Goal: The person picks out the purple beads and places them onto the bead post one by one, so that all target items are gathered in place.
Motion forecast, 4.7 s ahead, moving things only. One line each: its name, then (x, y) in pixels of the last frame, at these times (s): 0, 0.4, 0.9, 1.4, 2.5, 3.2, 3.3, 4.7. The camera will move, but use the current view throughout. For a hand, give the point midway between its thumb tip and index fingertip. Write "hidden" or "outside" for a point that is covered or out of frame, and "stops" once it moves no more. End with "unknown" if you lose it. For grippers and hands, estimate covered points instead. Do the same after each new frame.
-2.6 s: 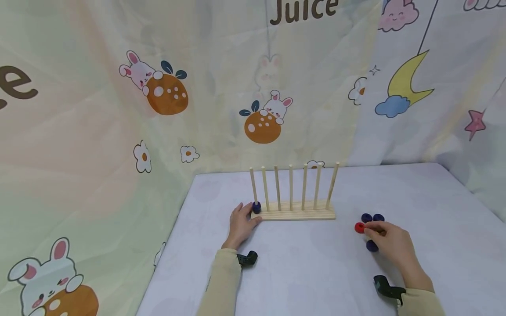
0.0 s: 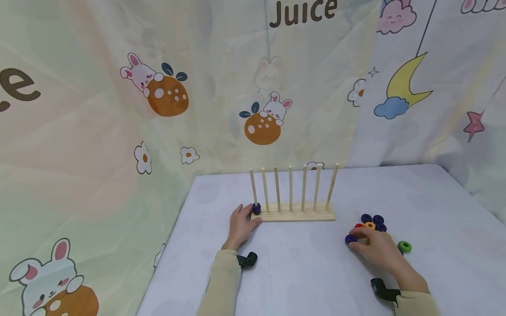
purple bead: (350, 239) (349, 237) (341, 237) (327, 241) (310, 231) (304, 215) (302, 214) (284, 196)
right hand: (353, 242) (350, 240) (341, 239) (327, 243) (310, 232) (305, 217) (303, 217) (285, 198)

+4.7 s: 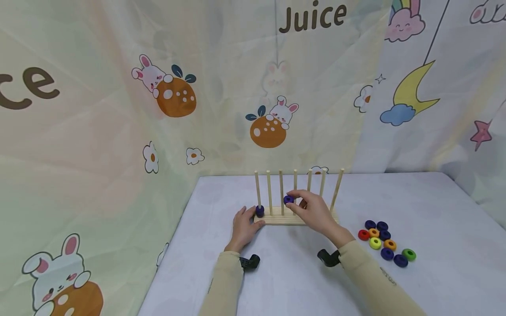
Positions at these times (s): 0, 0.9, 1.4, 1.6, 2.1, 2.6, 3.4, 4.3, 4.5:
purple bead: (289, 199) (276, 182) (273, 174) (270, 171) (266, 168) (259, 167) (257, 171) (260, 205) (260, 205)
right hand: (289, 201) (278, 184) (272, 175) (270, 172) (266, 168) (259, 167) (257, 172) stops

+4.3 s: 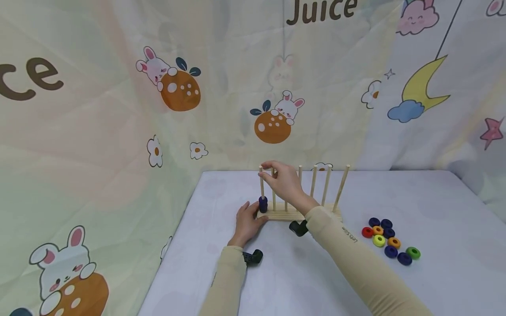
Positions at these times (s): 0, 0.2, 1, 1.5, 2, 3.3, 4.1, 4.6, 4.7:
right hand: (261, 170) (263, 168) (287, 188) (293, 208) (302, 224) (342, 233) (381, 236) (406, 243) (408, 245)

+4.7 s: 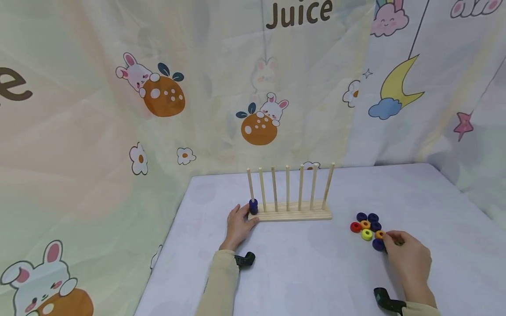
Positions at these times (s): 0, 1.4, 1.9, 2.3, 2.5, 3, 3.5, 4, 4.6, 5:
purple bead: hidden (393, 249) (385, 244) (385, 243) (385, 239) (366, 235) (348, 232) (332, 235) (316, 231) (311, 226)
right hand: (394, 237) (396, 250) (389, 246) (390, 245) (389, 241) (369, 235) (350, 234) (334, 236) (317, 233) (311, 226)

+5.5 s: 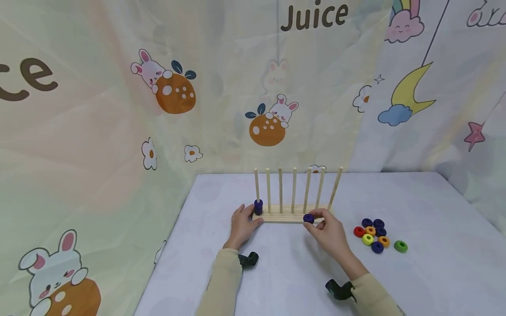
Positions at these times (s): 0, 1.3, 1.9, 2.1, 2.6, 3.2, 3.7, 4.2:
purple bead: (308, 219) (293, 202) (288, 189) (284, 185) (271, 173) (261, 167) (258, 167) (256, 167)
right hand: (310, 221) (293, 204) (289, 191) (285, 187) (272, 175) (261, 167) (259, 167) (256, 168)

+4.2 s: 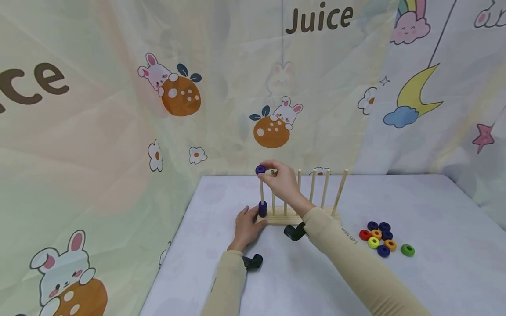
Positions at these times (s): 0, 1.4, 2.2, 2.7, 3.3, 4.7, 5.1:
purple bead: (260, 169) (262, 201) stops
right hand: (261, 170) (262, 174) (282, 174) (287, 186) (293, 206) (313, 238) (325, 240)

